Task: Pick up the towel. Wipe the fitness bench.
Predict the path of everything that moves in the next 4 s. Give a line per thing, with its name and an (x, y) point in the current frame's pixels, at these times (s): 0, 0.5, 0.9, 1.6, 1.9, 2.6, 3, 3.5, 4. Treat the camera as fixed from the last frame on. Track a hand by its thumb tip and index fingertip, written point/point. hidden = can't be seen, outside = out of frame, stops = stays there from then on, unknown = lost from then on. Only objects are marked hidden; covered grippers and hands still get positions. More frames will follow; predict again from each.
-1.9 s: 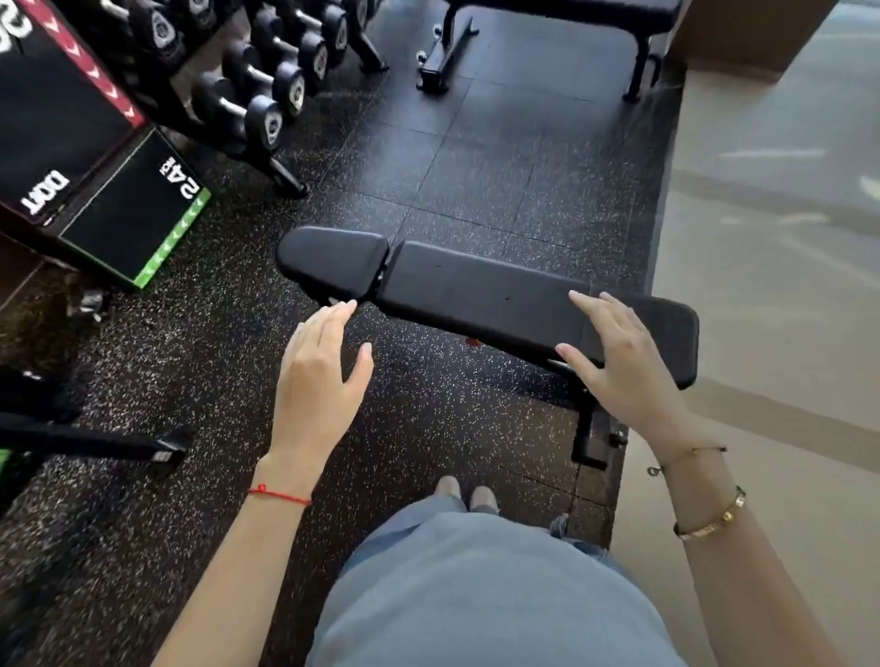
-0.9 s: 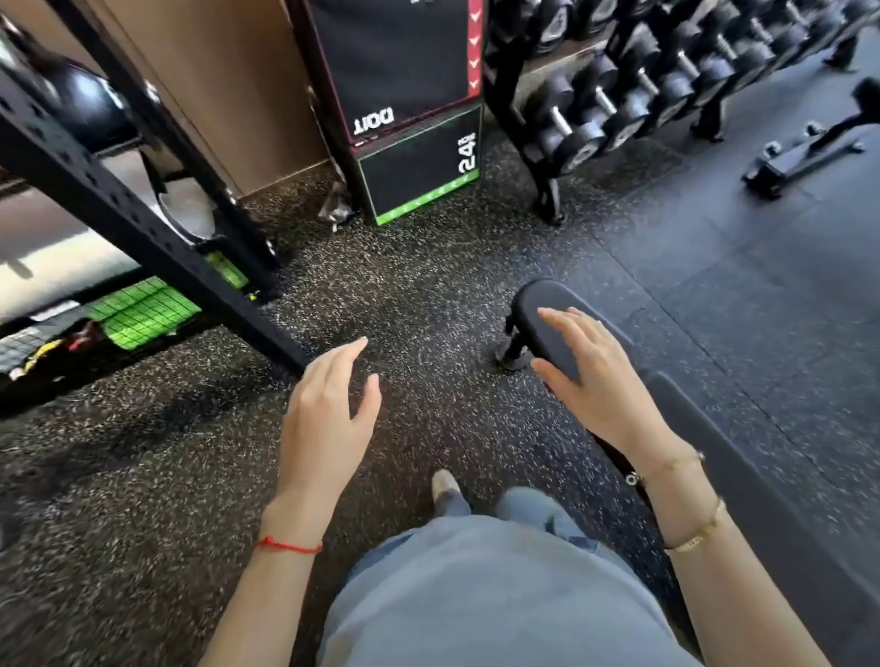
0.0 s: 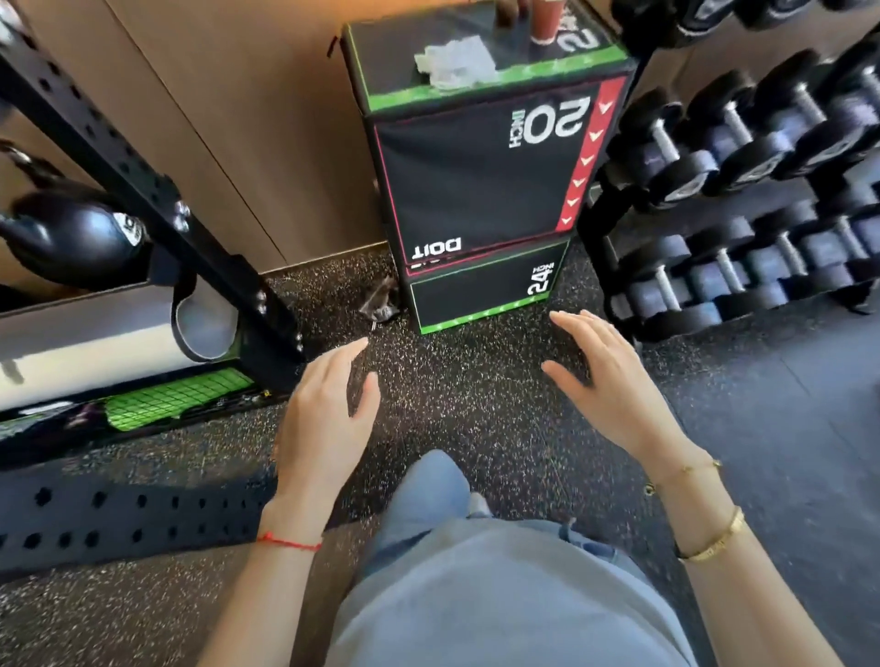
white towel: (457, 63) (457, 63) (457, 63) (455, 64) (466, 67) (504, 123) (514, 230) (574, 517) outside
left hand: (369, 376)/(362, 342) (390, 170)/(385, 150) (394, 76)/(389, 61) (408, 80)/(402, 72) (417, 76)/(412, 67) (428, 87)/(438, 80) (453, 154)/(468, 152) (528, 378)/(551, 375) (582, 566)/(604, 563)
right hand: (548, 362)/(558, 315) (508, 174)/(510, 146) (492, 79)/(494, 64) (445, 72)/(438, 49) (468, 66)/(457, 55) (502, 121)/(513, 105) (502, 227)/(525, 220) (560, 529)/(596, 523) outside

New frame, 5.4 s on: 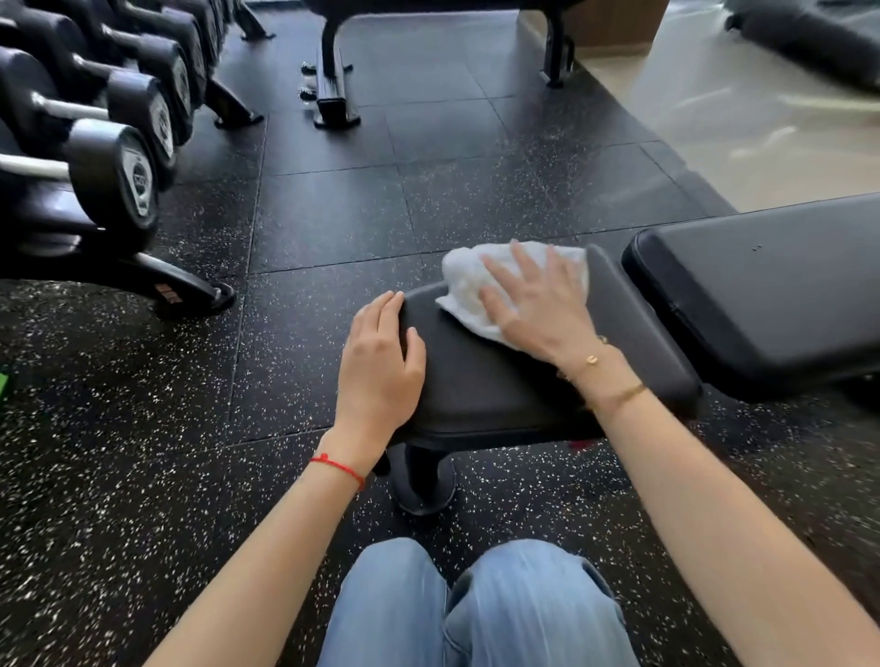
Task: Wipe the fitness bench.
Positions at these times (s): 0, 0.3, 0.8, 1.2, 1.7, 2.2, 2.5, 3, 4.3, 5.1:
white towel: (509, 290) (542, 318) (557, 330) (577, 352) (558, 334) (509, 405) (525, 399) (512, 401) (616, 356) (741, 337)
left hand: (409, 331)/(394, 295) (407, 332)/(394, 293) (408, 333)/(395, 294) (411, 335)/(410, 302) (411, 337)/(413, 305) (409, 338)/(412, 306) (409, 338)/(412, 304) (409, 335)/(412, 304) (511, 343)/(487, 310) (613, 308)/(586, 270)
right hand: (486, 290)/(485, 255) (535, 319)/(529, 282) (544, 325)/(543, 290) (572, 352)/(566, 309) (543, 344)/(538, 297) (486, 442)/(479, 381) (494, 435)/(503, 367) (469, 436)/(478, 368) (605, 352)/(584, 309) (748, 330)/(712, 298)

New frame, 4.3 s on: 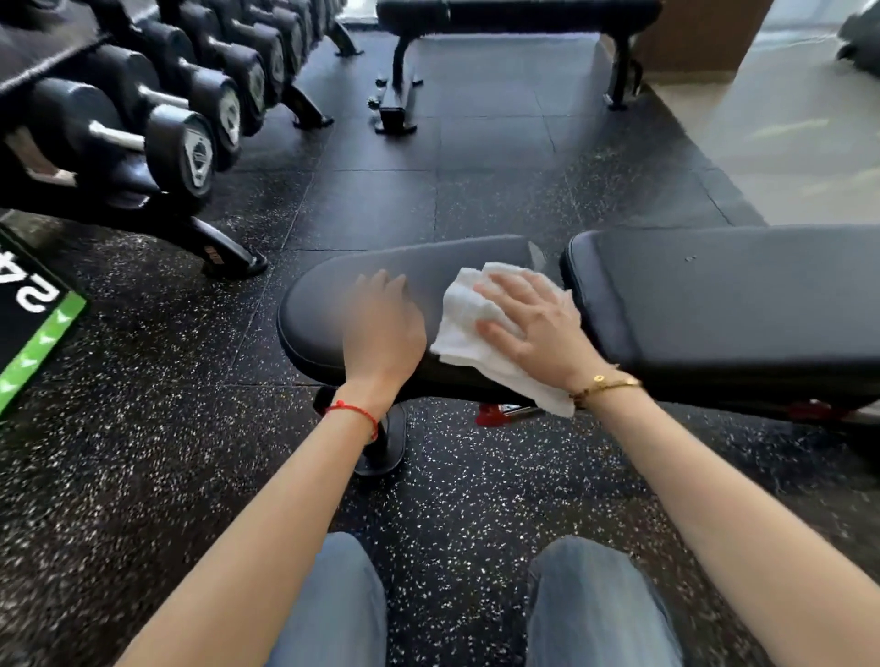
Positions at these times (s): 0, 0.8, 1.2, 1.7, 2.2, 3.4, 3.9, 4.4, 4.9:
white towel: (498, 330) (631, 333) (641, 320) (650, 310) (677, 357) (700, 359) (729, 336) (705, 334) (702, 303)
left hand: (406, 304)/(397, 275) (509, 289)/(495, 252) (541, 291)/(521, 256) (539, 296)/(520, 261) (540, 298)/(523, 269) (538, 297)/(522, 269) (541, 298)/(524, 271) (553, 296)/(540, 266) (644, 289)/(624, 255)
right hand: (481, 321)/(478, 284) (630, 325)/(616, 295) (635, 311)/(618, 271) (646, 304)/(628, 270) (667, 365)/(652, 316) (678, 379)/(696, 324) (721, 323)/(715, 284) (694, 326)/(678, 285) (685, 300)/(679, 259)

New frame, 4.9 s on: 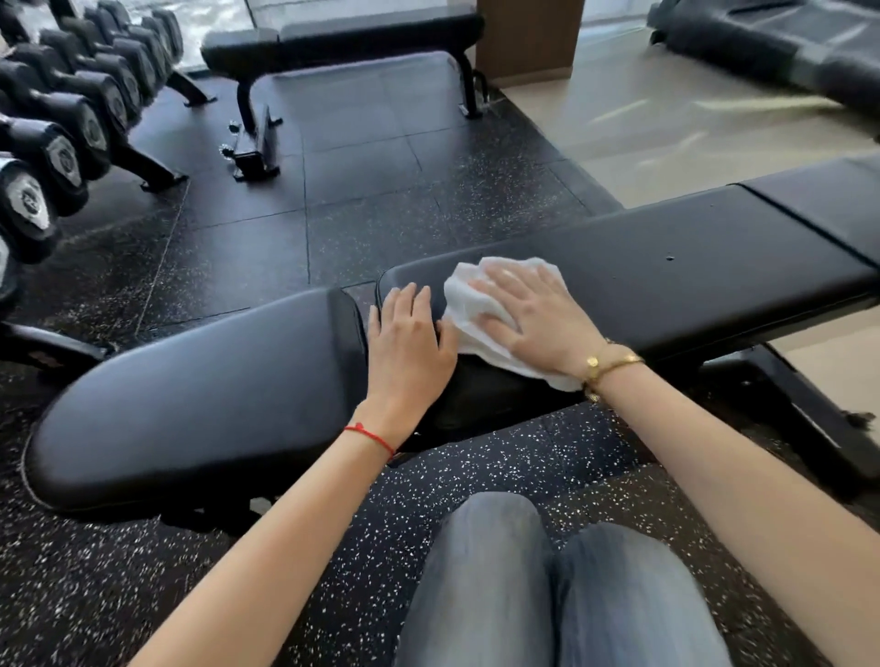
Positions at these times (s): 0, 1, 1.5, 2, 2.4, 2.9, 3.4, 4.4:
white towel: (505, 316) (543, 269) (585, 349) (586, 349) (618, 275) (606, 259) (622, 253) (620, 336)
left hand: (440, 318)/(420, 285) (467, 326)/(443, 299) (468, 326)/(447, 301) (466, 324)/(446, 298) (480, 327)/(451, 300) (482, 325)/(452, 298) stops
right hand: (485, 318)/(475, 276) (527, 270)/(515, 238) (586, 386)/(549, 336) (580, 390)/(559, 333) (603, 264)/(591, 233) (593, 253)/(576, 225) (613, 248)/(594, 220) (618, 360)/(589, 315)

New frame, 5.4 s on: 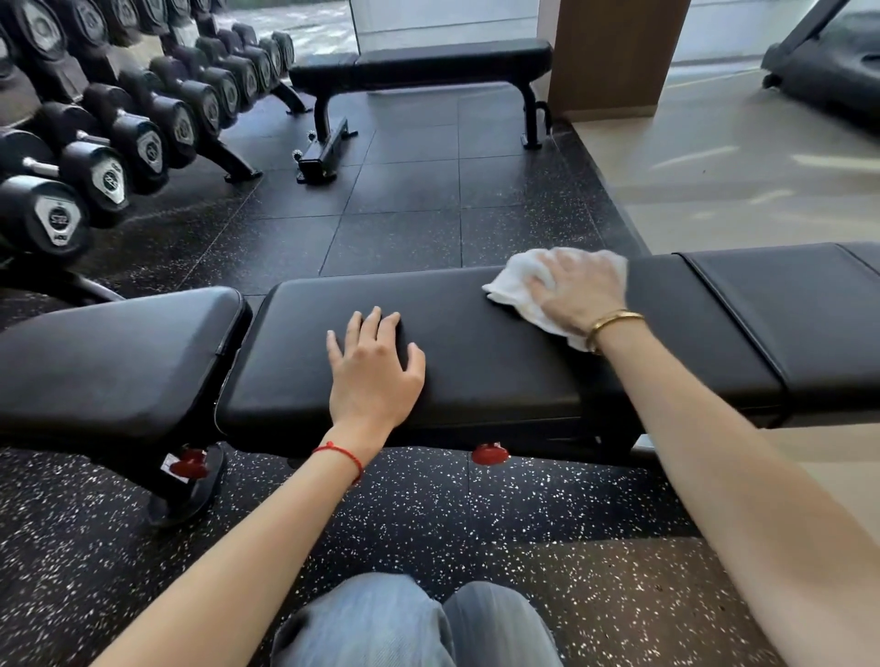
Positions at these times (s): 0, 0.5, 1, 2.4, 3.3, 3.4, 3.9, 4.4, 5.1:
white towel: (555, 293) (617, 340) (599, 394) (702, 339) (702, 318) (742, 343) (761, 354) (840, 382) (826, 329)
left hand: (410, 343)/(391, 312) (408, 344)/(391, 316) (407, 345)/(390, 315) (538, 335)/(525, 302) (628, 327)/(606, 291) (633, 329)/(610, 294) stops
right hand: (533, 278)/(542, 266) (589, 329)/(594, 292) (564, 429)/(578, 363) (692, 330)/(667, 292) (689, 314)/(672, 275) (726, 339)/(703, 296) (744, 357)/(715, 314) (830, 407)/(807, 355) (810, 311)/(799, 280)

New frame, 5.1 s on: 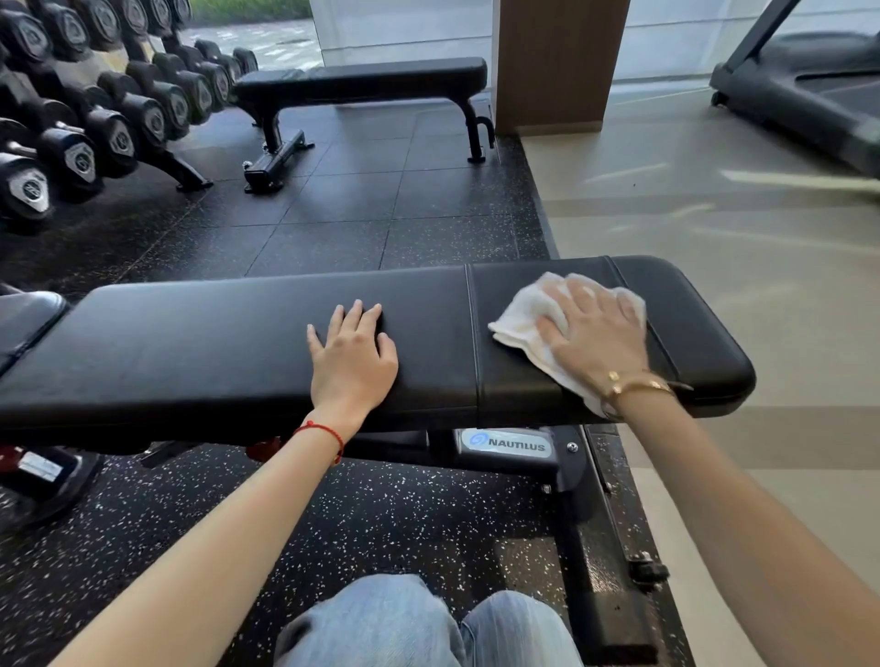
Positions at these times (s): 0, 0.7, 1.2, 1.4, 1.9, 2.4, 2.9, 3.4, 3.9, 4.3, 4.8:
white towel: (569, 334) (471, 303) (606, 305) (550, 302) (614, 283) (542, 386) (523, 388) (640, 345) (583, 293) (581, 330) (587, 367)
left hand: (379, 334)/(375, 303) (380, 335)/(373, 305) (438, 341)/(437, 312) stops
right hand: (547, 316)/(554, 288) (448, 299)/(446, 270) (587, 291)/(592, 264) (527, 292)/(530, 269) (592, 271)/(593, 250) (508, 413)/(499, 361) (477, 418)/(488, 361) (607, 321)/(617, 288) (553, 275)/(558, 251) (547, 316)/(546, 282) (549, 359)/(545, 310)

